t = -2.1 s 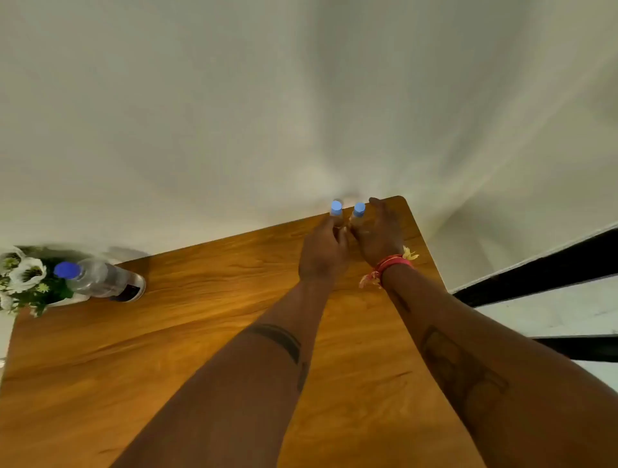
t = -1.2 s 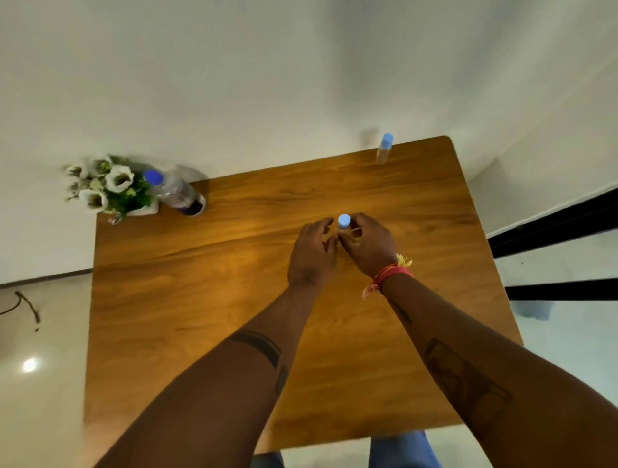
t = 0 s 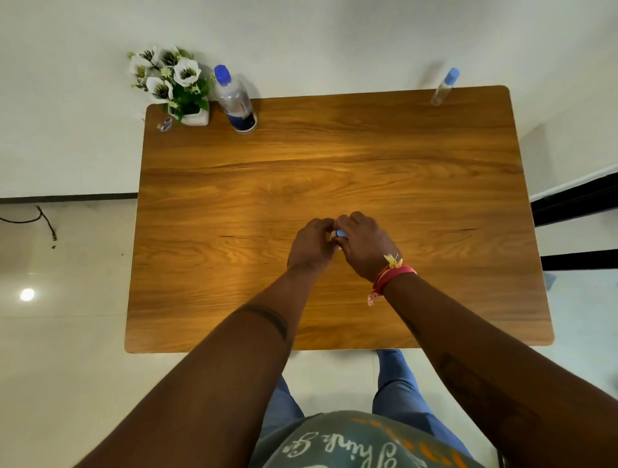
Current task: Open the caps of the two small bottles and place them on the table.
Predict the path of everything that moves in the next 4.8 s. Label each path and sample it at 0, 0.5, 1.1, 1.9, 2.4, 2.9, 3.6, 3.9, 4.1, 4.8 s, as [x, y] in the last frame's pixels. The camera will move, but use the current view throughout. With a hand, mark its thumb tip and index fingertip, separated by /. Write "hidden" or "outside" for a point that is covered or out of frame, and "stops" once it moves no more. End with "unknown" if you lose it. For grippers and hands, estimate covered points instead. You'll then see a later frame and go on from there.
small light blue cap: [340, 234] [339, 233] [345, 233] [356, 229] [350, 234] stops
small clear bottle: [440, 95] [440, 95] [440, 95] [440, 95] [440, 95] [440, 95] [440, 95] [440, 95] [441, 94] [342, 167]
small light blue cap: [451, 76] [451, 76] [451, 76] [451, 76] [451, 76] [451, 76] [451, 76] [451, 76] [448, 81] [351, 150]
left hand: [336, 238]/[340, 228] [332, 237]/[338, 230] [337, 237]/[343, 229] [342, 240]/[343, 225] [342, 233]/[340, 218] [325, 235]/[327, 199] [413, 115]/[409, 108] [418, 96]/[416, 91] [409, 101]/[413, 93] [343, 175]/[347, 152]
right hand: [340, 236]/[337, 229] [338, 236]/[335, 227] [345, 238]/[341, 228] [356, 235]/[358, 221] [350, 240]/[353, 231] [360, 239]/[360, 211] [426, 127]/[437, 120] [433, 89]/[460, 82] [437, 86]/[448, 84] [347, 153]/[353, 148]

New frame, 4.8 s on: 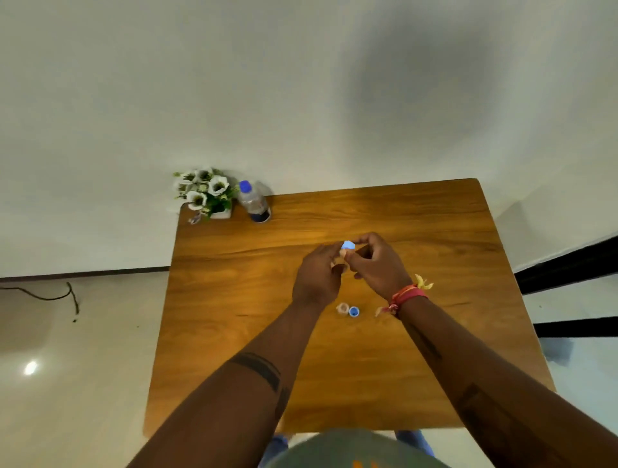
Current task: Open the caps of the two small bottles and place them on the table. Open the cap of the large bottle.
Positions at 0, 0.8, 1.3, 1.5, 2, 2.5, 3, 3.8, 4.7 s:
small clear bottle: [342, 258] [326, 302] [330, 300] [331, 300] [327, 313] stops
small light blue cap: [348, 246] [337, 296] [347, 294] [356, 292] [368, 307] [368, 312] stops
large clear bottle with dark label: [255, 204] [255, 204] [255, 204] [255, 204] [255, 204] [255, 204] [255, 204] [255, 204] [271, 219]
dark blue bottle cap: [244, 186] [244, 186] [244, 186] [244, 186] [244, 186] [244, 186] [244, 186] [244, 186] [257, 200]
left hand: [343, 266]/[345, 246] [332, 311]/[329, 293] [336, 313]/[335, 300] [334, 313]/[332, 299] [331, 321]/[329, 305] [333, 322]/[334, 306] [319, 332]/[319, 291] [230, 224]/[225, 203] [260, 208]/[257, 195]
right hand: [344, 250]/[350, 245] [338, 304]/[324, 293] [343, 297]/[335, 291] [353, 298]/[340, 277] [369, 315]/[367, 301] [368, 319]/[368, 308] [355, 329]/[366, 291] [245, 224]/[265, 196] [256, 234]/[269, 206]

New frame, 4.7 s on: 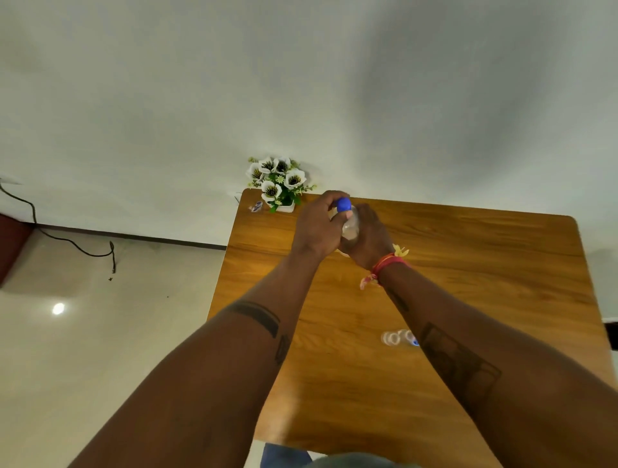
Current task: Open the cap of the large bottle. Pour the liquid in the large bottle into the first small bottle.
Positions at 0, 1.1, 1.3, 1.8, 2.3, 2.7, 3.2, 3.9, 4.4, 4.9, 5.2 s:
small clear bottle: [390, 339] [390, 339] [390, 339] [390, 339] [390, 339] [390, 339] [390, 339] [390, 339] [390, 339] [379, 330] [392, 266]
large clear bottle with dark label: [350, 226] [421, 276] [419, 280] [422, 282] [430, 282] [435, 281] [432, 283] [425, 283] [427, 286] [433, 289] [455, 244]
dark blue bottle cap: [344, 205] [424, 267] [423, 270] [425, 271] [397, 279] [402, 284] [387, 285] [379, 296] [381, 302] stops
left hand: [349, 214]/[348, 200] [426, 275]/[430, 251] [439, 280]/[421, 250] [434, 274]/[422, 260] [393, 274]/[401, 268] [414, 291]/[402, 279] [394, 290]/[387, 279] [375, 303]/[371, 285] [403, 364]/[385, 328] [390, 343]/[377, 326] [405, 280]/[392, 261]
right hand: [334, 240]/[351, 212] [401, 297]/[423, 264] [400, 299]/[421, 266] [401, 302]/[426, 270] [415, 297]/[440, 268] [422, 296]/[444, 271] [417, 295]/[439, 271] [412, 296]/[433, 271] [414, 301]/[436, 274] [418, 306]/[440, 276] [439, 269]/[468, 220]

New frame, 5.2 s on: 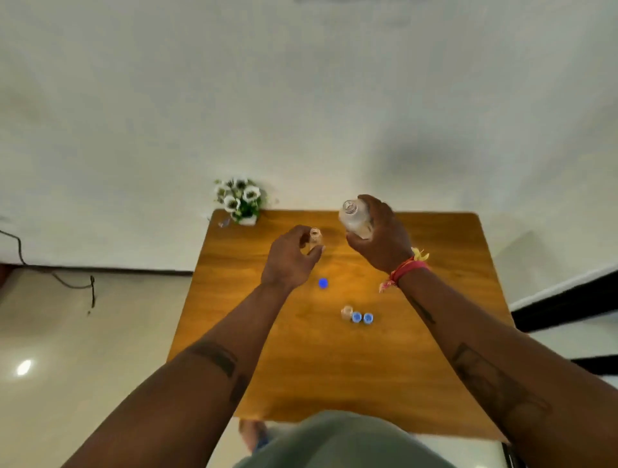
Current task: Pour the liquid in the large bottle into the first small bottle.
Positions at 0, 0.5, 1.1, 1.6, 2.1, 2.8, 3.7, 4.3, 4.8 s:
small clear bottle: [315, 238] [345, 101] [356, 74] [360, 78] [360, 78] [361, 81] [360, 77] [360, 71] [362, 66]
large clear bottle with dark label: [355, 218] [383, 87] [398, 49] [404, 47] [401, 47] [400, 44] [402, 34] [402, 25] [403, 19]
left hand: [322, 246]/[313, 235] [353, 117]/[344, 102] [364, 88]/[354, 73] [367, 90]/[356, 73] [367, 91]/[356, 73] [367, 91]/[358, 75] [369, 85]/[356, 70] [368, 78]/[355, 63] [368, 72]/[354, 56]
right hand: [344, 235]/[361, 199] [374, 117]/[391, 56] [395, 88]/[403, 15] [405, 87]/[409, 13] [402, 88]/[407, 13] [410, 80]/[407, 9] [414, 69]/outside [416, 61]/outside [416, 56]/outside

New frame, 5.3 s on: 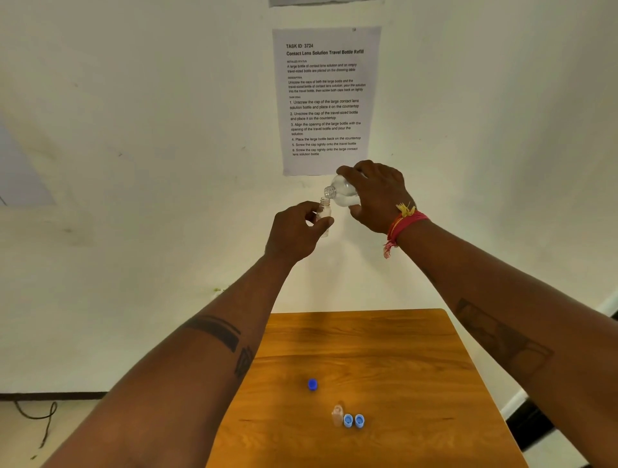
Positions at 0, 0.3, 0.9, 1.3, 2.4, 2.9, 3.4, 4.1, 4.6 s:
small clear bottle: [324, 212] [325, 212] [324, 208] [325, 207] [324, 203] [324, 202] [323, 204] [320, 226] [317, 302]
large clear bottle with dark label: [345, 190] [345, 190] [345, 186] [345, 184] [344, 181] [344, 179] [344, 182] [341, 222] [344, 292]
left hand: [329, 216]/[321, 208] [329, 216]/[321, 208] [329, 212]/[320, 204] [330, 212]/[321, 204] [328, 209]/[321, 202] [329, 208]/[321, 200] [328, 209]/[321, 202] [326, 233]/[321, 224] [322, 306]/[317, 297]
right hand: [357, 206]/[345, 174] [356, 206]/[346, 174] [357, 201]/[345, 168] [359, 200]/[347, 168] [358, 196]/[346, 162] [358, 195]/[347, 162] [357, 198]/[345, 165] [336, 241]/[343, 211] [332, 301]/[345, 276]

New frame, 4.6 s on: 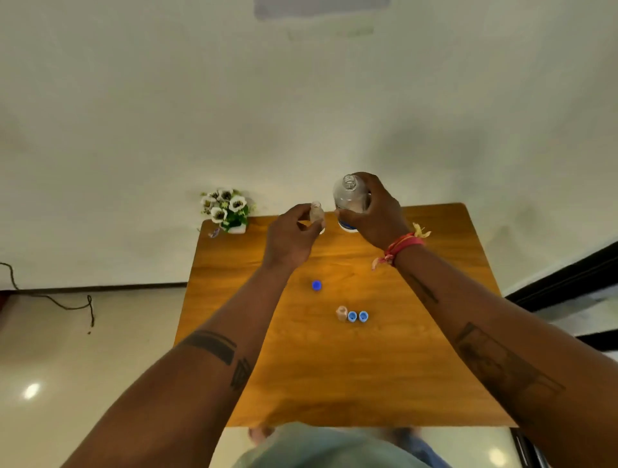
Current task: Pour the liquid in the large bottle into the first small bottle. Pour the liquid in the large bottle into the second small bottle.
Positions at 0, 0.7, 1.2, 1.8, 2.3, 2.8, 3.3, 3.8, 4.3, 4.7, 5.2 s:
small clear bottle: [342, 313] [342, 313] [342, 313] [342, 313] [341, 312] [334, 283] [327, 191] [329, 109] [332, 106] [332, 104] [333, 98]
small clear bottle: [317, 215] [305, 300] stops
large clear bottle with dark label: [351, 200] [349, 259] [348, 254] [357, 259] [361, 274] [362, 258] [365, 178] [363, 81] [364, 71] [364, 64] [366, 54]
left hand: [324, 218]/[317, 206] [311, 305]/[308, 291] [311, 306]/[304, 291] [342, 332]/[333, 324] [346, 315]/[339, 303] [341, 289]/[331, 279] [335, 200]/[327, 188] [338, 120]/[326, 107] [340, 115]/[327, 101] [340, 114]/[327, 100] [341, 108]/[327, 91]
right hand: [336, 212]/[352, 179] [337, 272]/[352, 244] [336, 267]/[352, 239] [346, 273]/[360, 246] [351, 288]/[363, 260] [350, 272]/[366, 241] [356, 202]/[364, 153] [367, 112]/[362, 43] [370, 107]/[364, 32] [379, 97]/[362, 25] [382, 88]/[365, 13]

